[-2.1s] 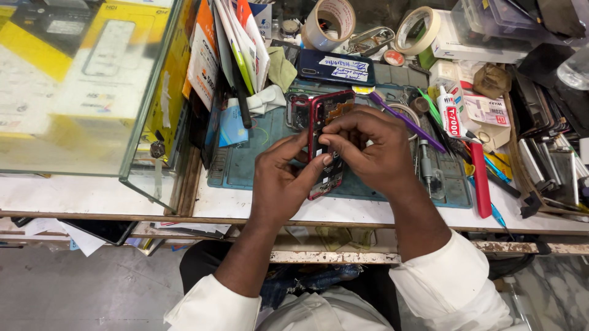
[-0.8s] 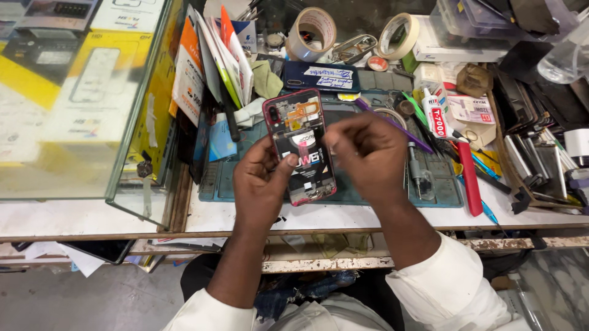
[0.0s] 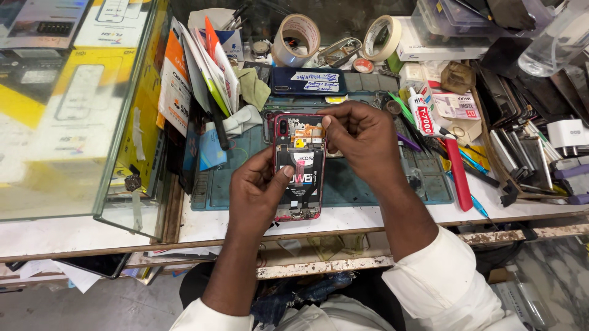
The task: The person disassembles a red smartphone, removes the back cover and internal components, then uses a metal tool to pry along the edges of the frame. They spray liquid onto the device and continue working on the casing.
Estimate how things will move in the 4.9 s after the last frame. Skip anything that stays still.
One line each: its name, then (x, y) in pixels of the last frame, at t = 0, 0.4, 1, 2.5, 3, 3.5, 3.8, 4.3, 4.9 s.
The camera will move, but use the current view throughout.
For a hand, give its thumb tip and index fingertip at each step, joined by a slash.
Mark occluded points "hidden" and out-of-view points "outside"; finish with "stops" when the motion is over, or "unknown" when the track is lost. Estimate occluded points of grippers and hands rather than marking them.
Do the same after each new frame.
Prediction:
red smartphone frame: (299, 166) (287, 165) (281, 168) (252, 159) (265, 158) (292, 123) (297, 119) (290, 126) (291, 127)
small black scrap of tape: (275, 223) (275, 223) (275, 223) (275, 223) (275, 223) (275, 223) (275, 223) (271, 228) (266, 234)
left hand: (292, 169)/(290, 144) (277, 165)/(277, 142) (271, 163)/(275, 140) (240, 160)/(240, 140) (259, 162)/(252, 138) (256, 188)/(249, 169) (259, 254)/(252, 219) (244, 248)/(246, 239) (264, 247)/(263, 231)
right hand: (325, 120)/(320, 116) (326, 119)/(313, 119) (318, 126)/(308, 117) (289, 174)/(284, 164) (281, 172)/(277, 150) (299, 138)/(297, 119) (302, 132)/(301, 114) (296, 138)/(296, 125) (299, 139)/(297, 124)

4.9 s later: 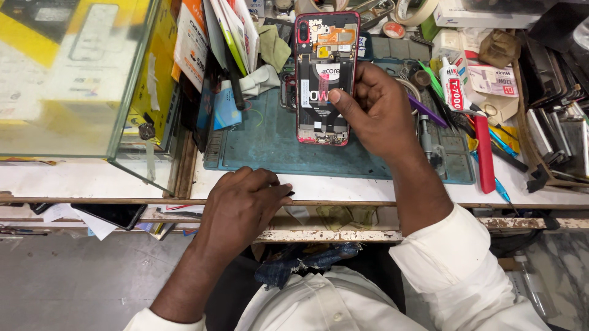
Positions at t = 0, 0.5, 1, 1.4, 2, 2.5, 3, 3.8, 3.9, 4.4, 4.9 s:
red smartphone frame: (326, 79) (325, 80) (326, 80) (325, 81) (323, 82) (323, 85) (309, 95) (301, 87) (300, 89) (301, 89) (306, 89)
small black scrap of tape: (290, 193) (289, 202) (226, 177) (161, 150) (20, 93) (29, 101) stops
left hand: (287, 206)/(287, 190) (287, 212)/(288, 197) (286, 196)/(279, 191) (52, 126)/(49, 124) (10, 82)/(19, 85) outside (267, 119)/(269, 101) (283, 85)/(275, 87) (281, 86)/(274, 88) (284, 88)/(279, 91) (288, 92)/(267, 65)
right hand: (333, 93)/(332, 77) (333, 94)/(333, 79) (333, 93)/(332, 78) (331, 93)/(331, 80) (331, 94)/(331, 81) (330, 96)/(330, 83) (316, 112)/(327, 100) (309, 123)/(319, 108) (308, 124)/(318, 109) (309, 124)/(319, 113) (316, 115)/(325, 100)

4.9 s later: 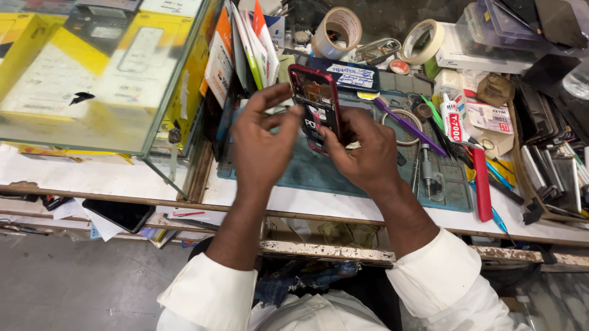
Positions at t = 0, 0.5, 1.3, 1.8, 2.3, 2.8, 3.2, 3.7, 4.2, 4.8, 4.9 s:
red smartphone frame: (317, 108) (308, 106) (313, 112) (316, 121) (305, 125) (293, 116) (283, 120) (274, 140) (262, 141) (268, 148) (269, 149)
phone display panel: hidden hidden hidden hidden (319, 125) (340, 92) (422, 49) (424, 50) (412, 57) stops
left hand: (301, 108)/(284, 85) (334, 113)/(283, 70) (334, 113)/(299, 53) (331, 124)/(305, 62) (317, 119)/(299, 67) (297, 103)/(285, 61) (287, 116)/(275, 72) (253, 138)/(251, 88) (227, 127)/(240, 86) (225, 124)/(262, 94) (228, 125)/(265, 98)
right hand: (324, 131)/(333, 119) (315, 144)/(322, 123) (316, 168)/(309, 112) (321, 178)/(313, 112) (324, 174)/(309, 117) (357, 147)/(332, 98) (415, 100)/(395, 63) (438, 87)/(401, 69) (438, 87)/(394, 70) stops

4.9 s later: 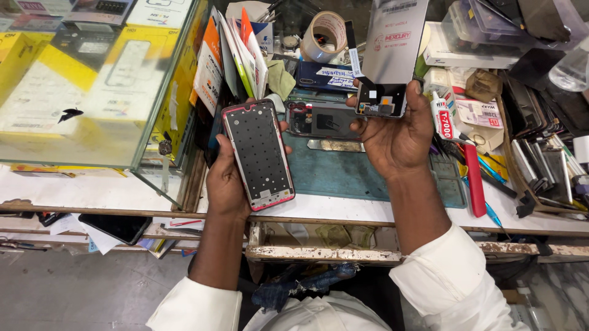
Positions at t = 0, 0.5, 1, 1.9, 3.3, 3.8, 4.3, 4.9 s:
red smartphone frame: (259, 154) (259, 155) (258, 157) (257, 168) (242, 163) (252, 162) (289, 170) (302, 194)
phone display panel: (391, 53) (384, 52) (379, 53) (353, 75) outside outside stops
left hand: (215, 133)/(252, 104) (217, 132)/(259, 111) (213, 133)/(263, 116) (206, 138)/(263, 127) (233, 138)/(252, 126) (247, 138)/(260, 127) (299, 151)/(305, 143) (331, 197)/(318, 166)
right hand: (421, 84)/(380, 71) (413, 82)/(374, 72) (407, 81)/(368, 73) (388, 91)/(353, 80) outside (532, 150)/(546, 140) (382, 237)/(383, 229) (404, 238)/(408, 231)

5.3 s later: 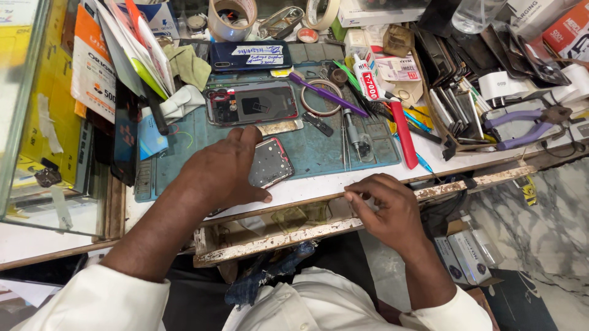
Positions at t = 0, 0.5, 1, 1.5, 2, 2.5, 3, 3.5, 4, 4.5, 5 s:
red smartphone frame: (248, 175) (247, 176) (242, 185) (240, 180) (232, 179) (227, 177) stops
metal tweezers: (345, 143) (341, 134) (352, 132) (358, 142) (334, 134) (325, 135) (305, 126) (303, 127) (303, 136) (299, 128) (306, 127)
left hand: (266, 202)/(250, 138) (259, 201)/(259, 142) (253, 210)/(257, 151) (252, 204)/(250, 149) (248, 204)/(224, 151) (243, 203)/(224, 150) stops
right hand: (349, 194)/(352, 190) (337, 154)/(350, 154) (347, 145)/(353, 147) (356, 154)/(352, 137) (303, 151)/(303, 140) (291, 153)/(290, 143) (275, 149)/(274, 143) (277, 151)/(273, 140) (273, 149)/(277, 144) (269, 149)/(274, 147) (277, 147)/(280, 148)

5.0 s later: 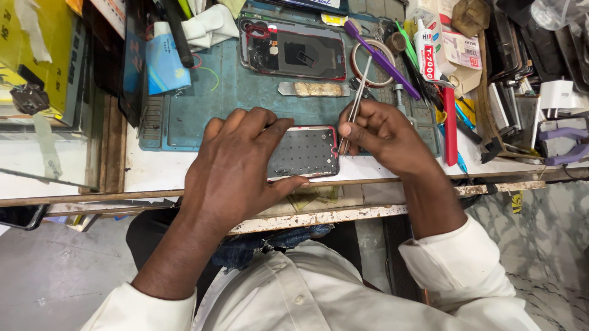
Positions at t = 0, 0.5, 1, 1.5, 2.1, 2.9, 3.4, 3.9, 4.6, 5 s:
metal tweezers: (355, 105) (364, 107) (358, 111) (354, 108) (383, 116) (376, 113) (370, 116) (372, 113) (379, 196) (381, 197)
right hand: (342, 129)/(342, 131) (348, 130)/(350, 130) (344, 137)/(346, 137) (340, 137)/(342, 135) (360, 132)/(363, 127) (352, 135)/(356, 135) (348, 139)/(353, 136) (353, 138)/(355, 135) (350, 186)/(363, 174) (346, 188)/(361, 172)

